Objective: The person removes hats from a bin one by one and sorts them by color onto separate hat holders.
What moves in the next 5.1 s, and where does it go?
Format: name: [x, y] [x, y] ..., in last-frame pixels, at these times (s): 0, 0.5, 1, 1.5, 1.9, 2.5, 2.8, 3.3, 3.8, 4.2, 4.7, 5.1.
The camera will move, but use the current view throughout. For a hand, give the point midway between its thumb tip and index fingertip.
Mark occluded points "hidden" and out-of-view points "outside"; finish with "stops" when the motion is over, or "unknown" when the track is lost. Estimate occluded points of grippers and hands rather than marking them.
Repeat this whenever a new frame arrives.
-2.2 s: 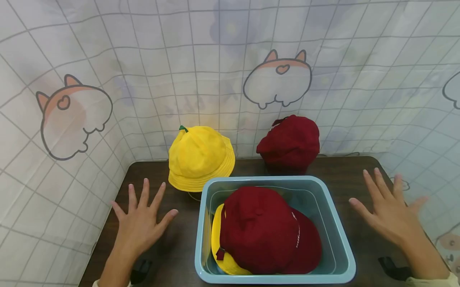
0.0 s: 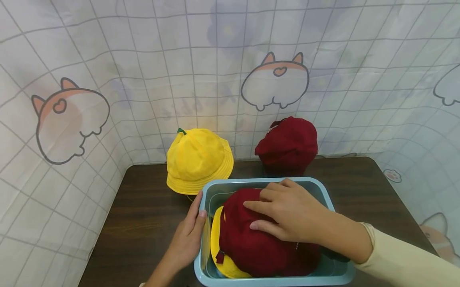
dark red baseball cap: [262, 238] [261, 236] [260, 235] [262, 234] [265, 229] [272, 214] [277, 204] [287, 190] [296, 173] [301, 154] [304, 134] [307, 120]
right hand: [248, 214] [253, 218] [254, 213] [257, 205] [265, 196] [281, 181] [291, 171] [304, 159] [317, 139] [324, 116] [328, 94] [331, 78]

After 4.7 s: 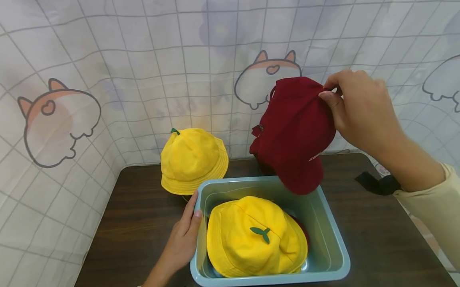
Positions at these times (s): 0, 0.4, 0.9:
dark red baseball cap: [296, 132] [299, 118] [297, 111]
right hand: [320, 92] [322, 76] [316, 73]

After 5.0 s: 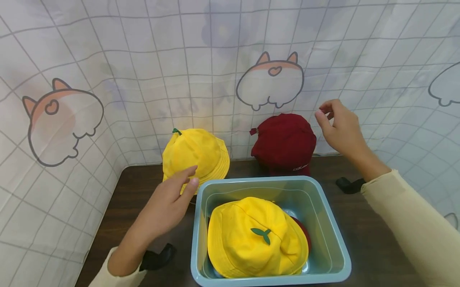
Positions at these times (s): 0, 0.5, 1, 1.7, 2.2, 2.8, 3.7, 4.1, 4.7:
left hand: [200, 172] [229, 118] [250, 116] [258, 129] [252, 134] [251, 138] [219, 136] [204, 174] [202, 194]
right hand: [315, 112] [337, 123] [321, 156] [305, 176] [310, 170] [310, 170] [315, 138] [277, 179] [257, 219]

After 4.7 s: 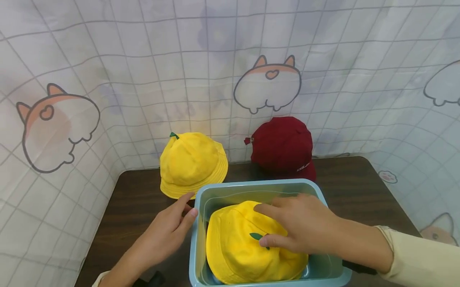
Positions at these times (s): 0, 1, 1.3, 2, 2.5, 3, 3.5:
yellow bucket hat with green sprout: [254, 243] [254, 243] [254, 242] [256, 242] [262, 238] [260, 221] [234, 172]
left hand: [200, 198] [202, 207] [202, 207] [202, 207] [202, 207] [202, 206] [203, 210]
right hand: [256, 224] [261, 232] [262, 233] [261, 227] [264, 216] [259, 182] [244, 130]

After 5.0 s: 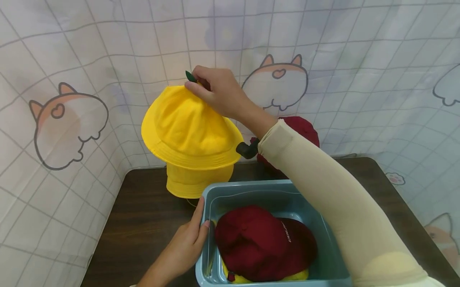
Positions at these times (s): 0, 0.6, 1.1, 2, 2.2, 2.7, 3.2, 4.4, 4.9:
yellow bucket hat with green sprout: [191, 128] [185, 147] [192, 160] [196, 159] [196, 159] [197, 160] [197, 160] [201, 165] [201, 165]
left hand: [208, 205] [207, 206] [207, 206] [156, 170] [152, 166] [160, 164] [162, 165] [170, 174] [171, 174]
right hand: [193, 90] [179, 114] [183, 128] [230, 133] [235, 144] [236, 161] [237, 164] [236, 169] [236, 171]

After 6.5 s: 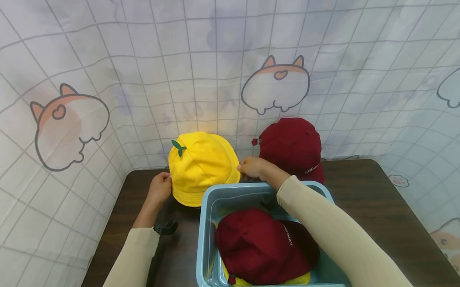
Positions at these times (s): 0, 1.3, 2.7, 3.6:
left hand: [175, 175] [193, 195] [208, 201] [209, 201]
right hand: [237, 170] [244, 188] [243, 230] [267, 215]

